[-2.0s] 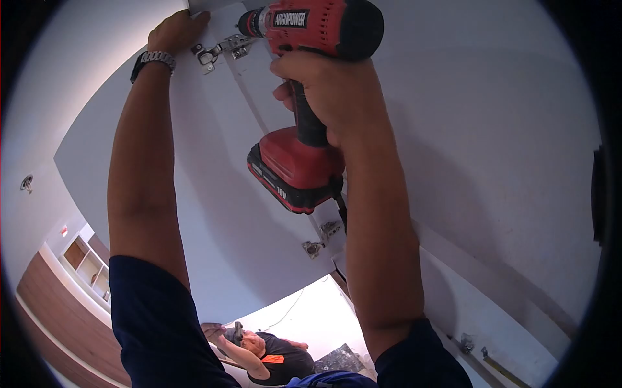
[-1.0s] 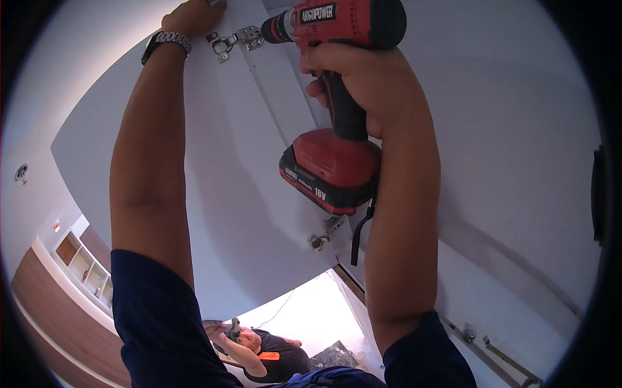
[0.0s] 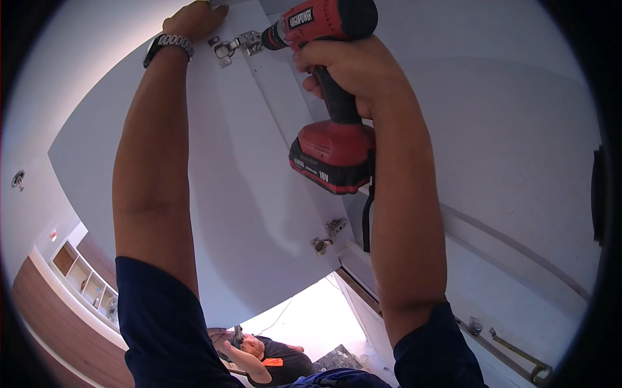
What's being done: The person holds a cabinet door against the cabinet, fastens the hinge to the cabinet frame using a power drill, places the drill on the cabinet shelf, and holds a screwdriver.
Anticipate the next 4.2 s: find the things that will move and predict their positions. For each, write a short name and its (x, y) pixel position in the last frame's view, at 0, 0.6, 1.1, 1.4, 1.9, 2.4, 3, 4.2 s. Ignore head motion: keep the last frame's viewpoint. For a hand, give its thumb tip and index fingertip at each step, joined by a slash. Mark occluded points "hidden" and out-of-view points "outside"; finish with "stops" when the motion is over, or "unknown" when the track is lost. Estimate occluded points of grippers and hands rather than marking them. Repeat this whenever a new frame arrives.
red and black cordless drill: (333, 87) (337, 74) (334, 73) (334, 72) (334, 75) (334, 76) (334, 74) (343, 72)
right hand: (300, 60)/(302, 54) (292, 47)/(298, 47) (293, 47)/(299, 46) (294, 47)/(300, 47) (294, 49)/(300, 48) (294, 49)/(300, 48) (295, 48)/(302, 47) (309, 38)/(310, 40)

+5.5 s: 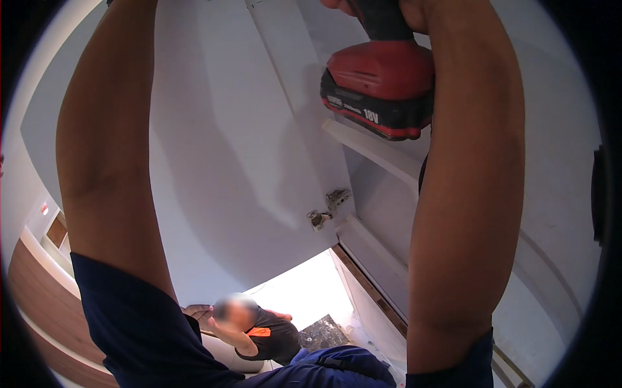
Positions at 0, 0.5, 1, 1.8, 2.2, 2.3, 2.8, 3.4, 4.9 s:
red and black cordless drill: hidden hidden outside (474, 274) (408, 347) (416, 348) (486, 255) (475, 245) (475, 254)
white cabinet door: hidden hidden (175, 139) (156, 216) (193, 228) (195, 228) (199, 225) (189, 230) (238, 230)

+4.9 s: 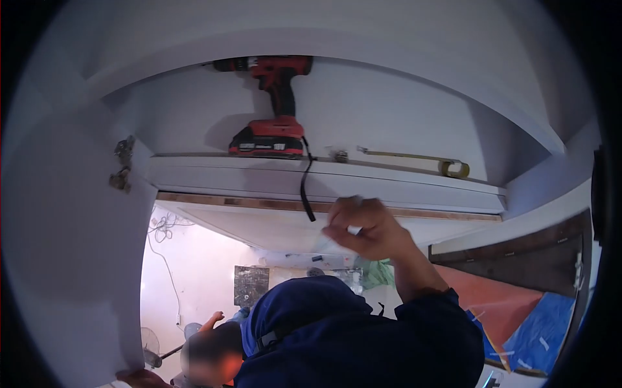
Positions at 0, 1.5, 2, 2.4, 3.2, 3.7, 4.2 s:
white cabinet door: (63, 247) (35, 228) stops
black and yellow screwdriver: hidden (270, 341) (268, 328) (274, 314) (253, 315) (231, 316) (230, 301)
left hand: (118, 367)/(115, 355) (282, 332)/(283, 329) (288, 324)/(288, 322) (286, 321)/(286, 318) (276, 332)/(275, 327) (230, 329)/(228, 321) (225, 321)/(220, 316)
right hand: (332, 232)/(338, 232) (309, 283)/(310, 281) (326, 274)/(327, 275) (331, 276)/(332, 275) (262, 284)/(259, 280) (242, 312)/(224, 307) (239, 299)/(226, 294)

